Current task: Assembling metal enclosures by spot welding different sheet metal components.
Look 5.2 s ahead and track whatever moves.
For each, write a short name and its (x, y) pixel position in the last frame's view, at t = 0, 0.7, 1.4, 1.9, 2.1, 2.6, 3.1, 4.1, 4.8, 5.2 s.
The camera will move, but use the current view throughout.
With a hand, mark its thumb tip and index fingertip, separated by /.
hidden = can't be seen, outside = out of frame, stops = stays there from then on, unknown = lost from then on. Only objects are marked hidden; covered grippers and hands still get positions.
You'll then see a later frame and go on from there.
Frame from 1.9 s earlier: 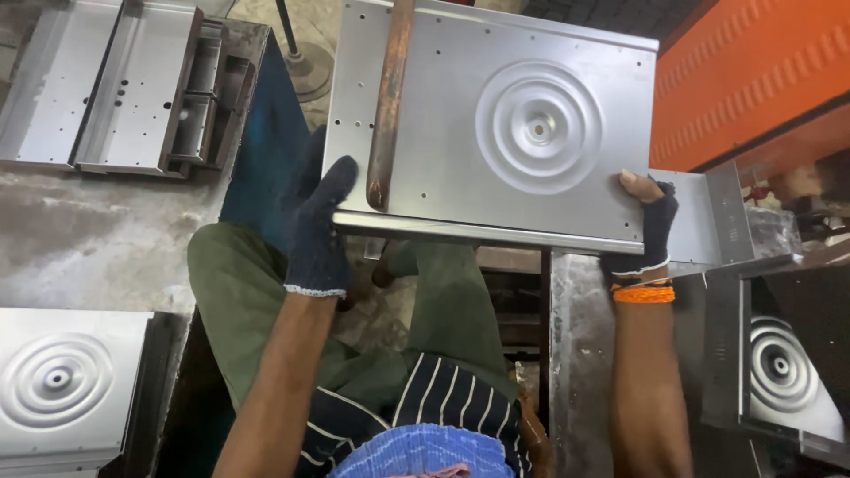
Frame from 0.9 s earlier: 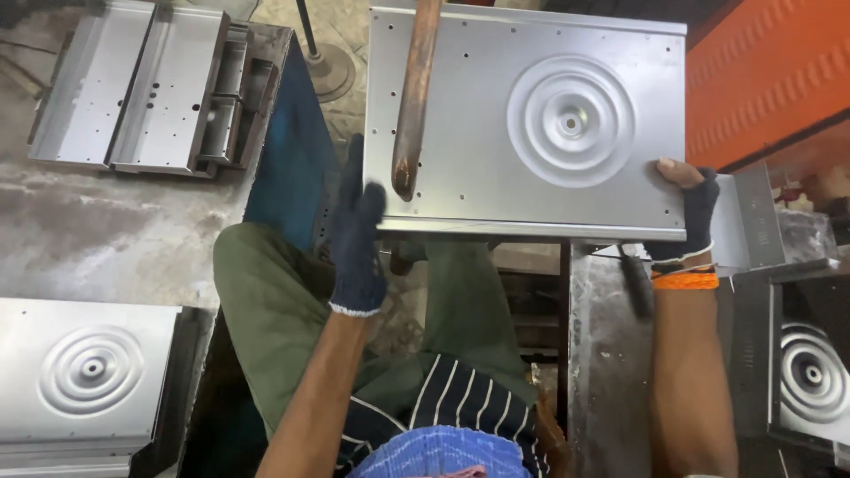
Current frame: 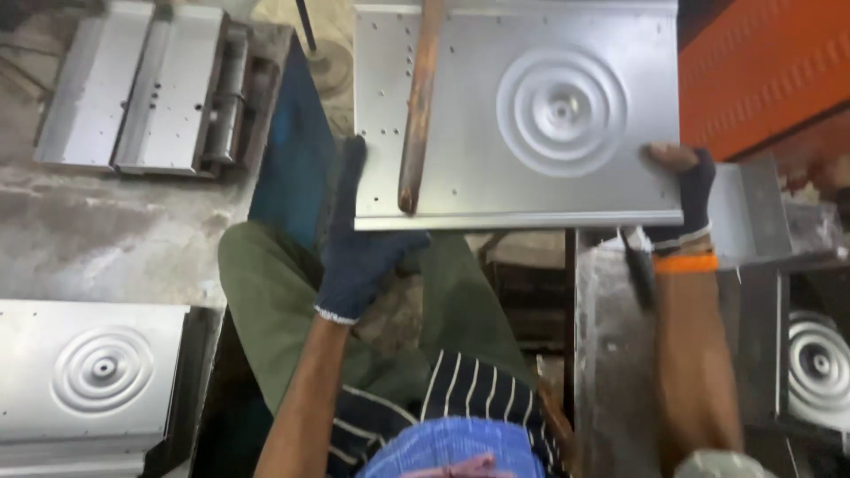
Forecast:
sheet metal enclosure with embossed rings: (518, 117) (420, 134) (345, 130) (300, 127) (301, 129) (307, 139) (303, 123) (474, 182) (482, 192) (482, 197)
left hand: (434, 237)/(357, 143) (346, 248)/(279, 177) (234, 251)/(207, 192) (90, 247)/(148, 188) (87, 246)/(143, 188) (95, 259)/(150, 203) (48, 224)/(134, 179) (388, 132)/(382, 134) (377, 138)/(387, 149) (376, 143)/(388, 152)
right hand: (664, 147)/(649, 149) (571, 151)/(554, 147) (493, 161)/(479, 130) (458, 159)/(446, 123) (458, 163)/(448, 128) (460, 173)/(448, 136) (456, 161)/(446, 132) (442, 139)/(467, 171) (438, 157)/(474, 178) (438, 157)/(477, 182)

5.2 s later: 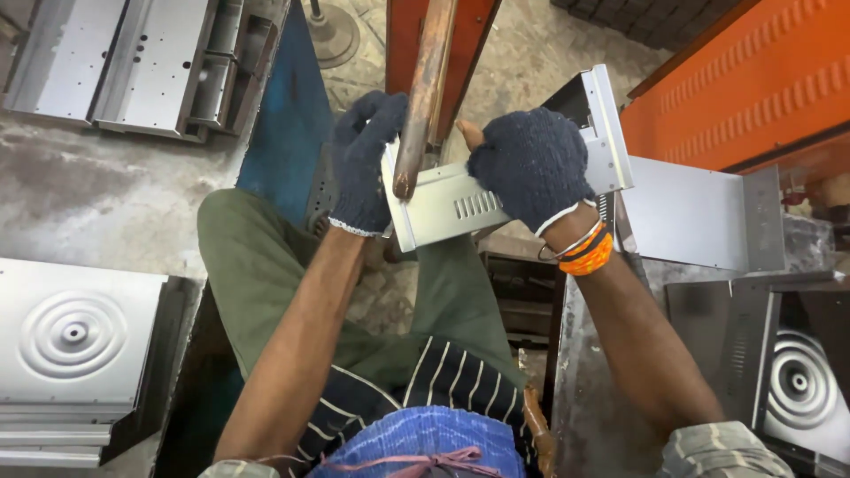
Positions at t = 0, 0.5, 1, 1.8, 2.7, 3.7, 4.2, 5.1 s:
sheet metal enclosure with embossed rings: (502, 179) (498, 182) (493, 180) (494, 183) (493, 149) (505, 246) (417, 281) (312, 134)
left hand: (398, 110)/(408, 121) (395, 114)/(404, 125) (398, 115)/(406, 125) (407, 129)/(409, 129) (390, 85)/(395, 102) (323, 173)/(352, 141) (269, 225)/(283, 233) (380, 105)/(350, 131)
right hand: (460, 132)/(497, 163) (460, 138)/(497, 167) (461, 134)/(496, 167) (464, 141)/(494, 170) (455, 110)/(490, 139) (464, 184)/(497, 222) (648, 214)/(569, 217) (454, 115)/(451, 150)

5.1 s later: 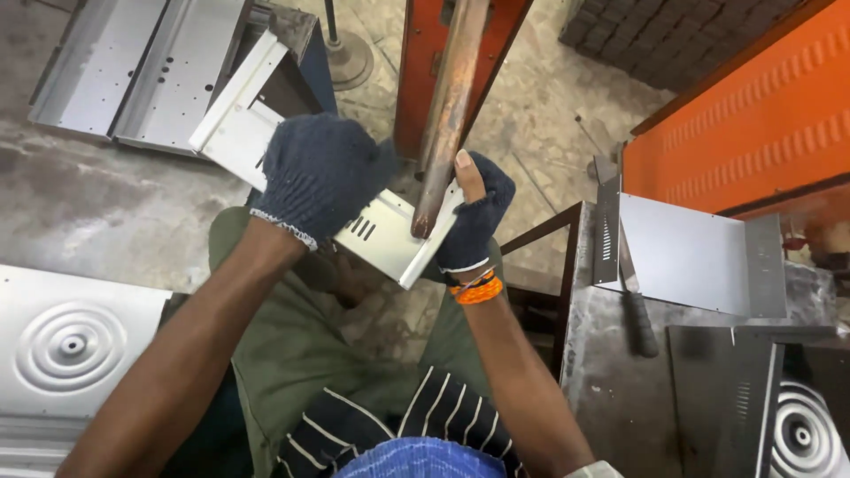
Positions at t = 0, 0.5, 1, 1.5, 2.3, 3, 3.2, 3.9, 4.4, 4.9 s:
sheet metal enclosure with embossed rings: (329, 179) (337, 168) (365, 155) (383, 150) (360, 238) outside outside outside hidden hidden
ring-embossed metal panel with vented sides: (69, 345) (69, 345) (69, 345) (69, 345) (69, 345) hidden hidden hidden (1, 346) outside
left hand: (393, 147)/(363, 169) (400, 142)/(368, 164) (428, 126)/(393, 153) (441, 127)/(412, 142) (413, 188)/(384, 218) outside outside (611, 370)/(591, 359) (187, 315)/(177, 312) (104, 377)/(61, 409)
right hand: (464, 156)/(460, 189) (471, 153)/(468, 185) (498, 145)/(482, 167) (542, 143)/(498, 177) (545, 173)/(482, 188) outside outside (670, 333)/(665, 336) (286, 339)/(296, 328) (303, 331)/(309, 317)

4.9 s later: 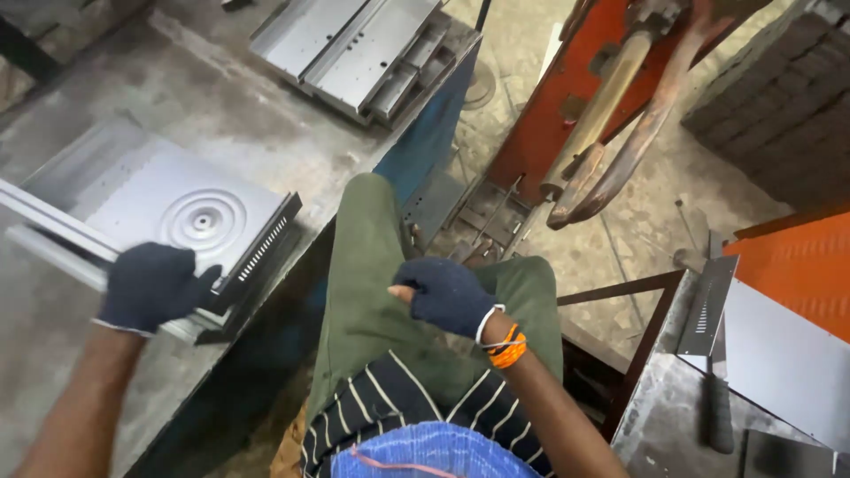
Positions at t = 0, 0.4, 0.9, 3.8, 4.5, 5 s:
ring-embossed metal panel with vented sides: (166, 219) (292, 308) (392, 188) hidden hidden (612, 208)
narrow perforated metal tray panel: (372, 46) (372, 46) hidden (403, 189) (448, 241) (477, 202)
nested ring-embossed metal panels: (113, 259) (118, 123) (262, 201) stops
left hand: (223, 269)/(185, 282) (208, 338)/(158, 325) (178, 142)/(200, 78) (384, 192)/(402, 205) (452, 179)/(465, 196) (463, 180)/(473, 194)
right hand: (394, 292)/(401, 282) (347, 321)/(363, 260) (437, 321)/(514, 257) unknown

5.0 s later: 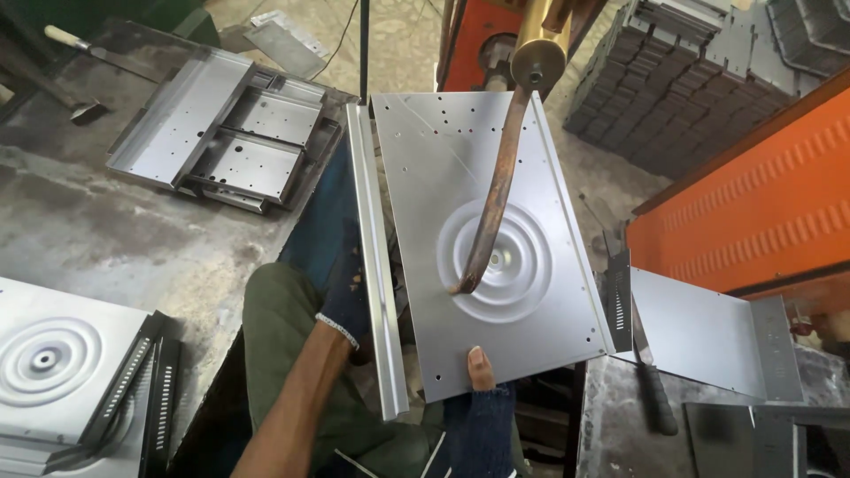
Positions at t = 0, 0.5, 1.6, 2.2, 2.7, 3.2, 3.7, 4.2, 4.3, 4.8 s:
ring-embossed metal panel with vented sides: (485, 239) (481, 222) (479, 229) (520, 174) (527, 172) (472, 232) (451, 226) (551, 215) (561, 218) (576, 220)
narrow perforated metal tray panel: (375, 259) (374, 227) (385, 235) (423, 176) (431, 172) (386, 298) (399, 305) (524, 314) (535, 317) (552, 322)
left hand: (354, 243)/(366, 254) (354, 221)/(377, 227) (411, 264)/(413, 207) (444, 195)/(423, 147) (452, 198)/(428, 152) (434, 316)/(420, 287) (293, 217)/(269, 180) (414, 220)/(409, 192) (425, 223)/(418, 196) (435, 232)/(423, 202)
right hand: (460, 434)/(446, 419) (466, 356)/(450, 351) (546, 338)/(548, 321) (575, 297)/(573, 281) (586, 291)/(578, 270) (608, 309)/(593, 280) (560, 303)/(548, 280) (667, 284)/(655, 278) (675, 281)/(665, 279) (693, 283)/(679, 268)

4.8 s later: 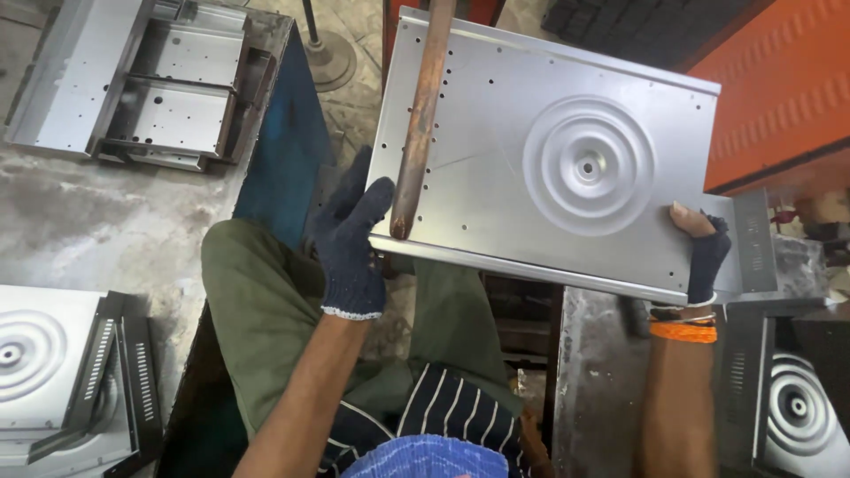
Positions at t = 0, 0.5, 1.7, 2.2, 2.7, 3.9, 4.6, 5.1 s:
ring-embossed metal panel with vented sides: (547, 157) (554, 146) (509, 144) (462, 145) (375, 149) (354, 143) (454, 197) (476, 213)
narrow perforated metal tray panel: (526, 272) (538, 261) (493, 261) (457, 255) (368, 267) (337, 256) (467, 241) hidden
left hand: (384, 188)/(370, 154) (388, 204)/(373, 157) (403, 272)/(338, 175) (361, 256)/(290, 178) (286, 267)/(217, 184) (72, 195)/(163, 158) (364, 161)/(351, 156) (373, 134)/(375, 157)
right hand: (680, 214)/(665, 198) (685, 199)/(678, 190) (647, 181)/(634, 173) (603, 173)/(587, 165) (531, 183)/(519, 154) (504, 182)/(491, 154) (523, 187)/(553, 154) (446, 163)/(480, 189)

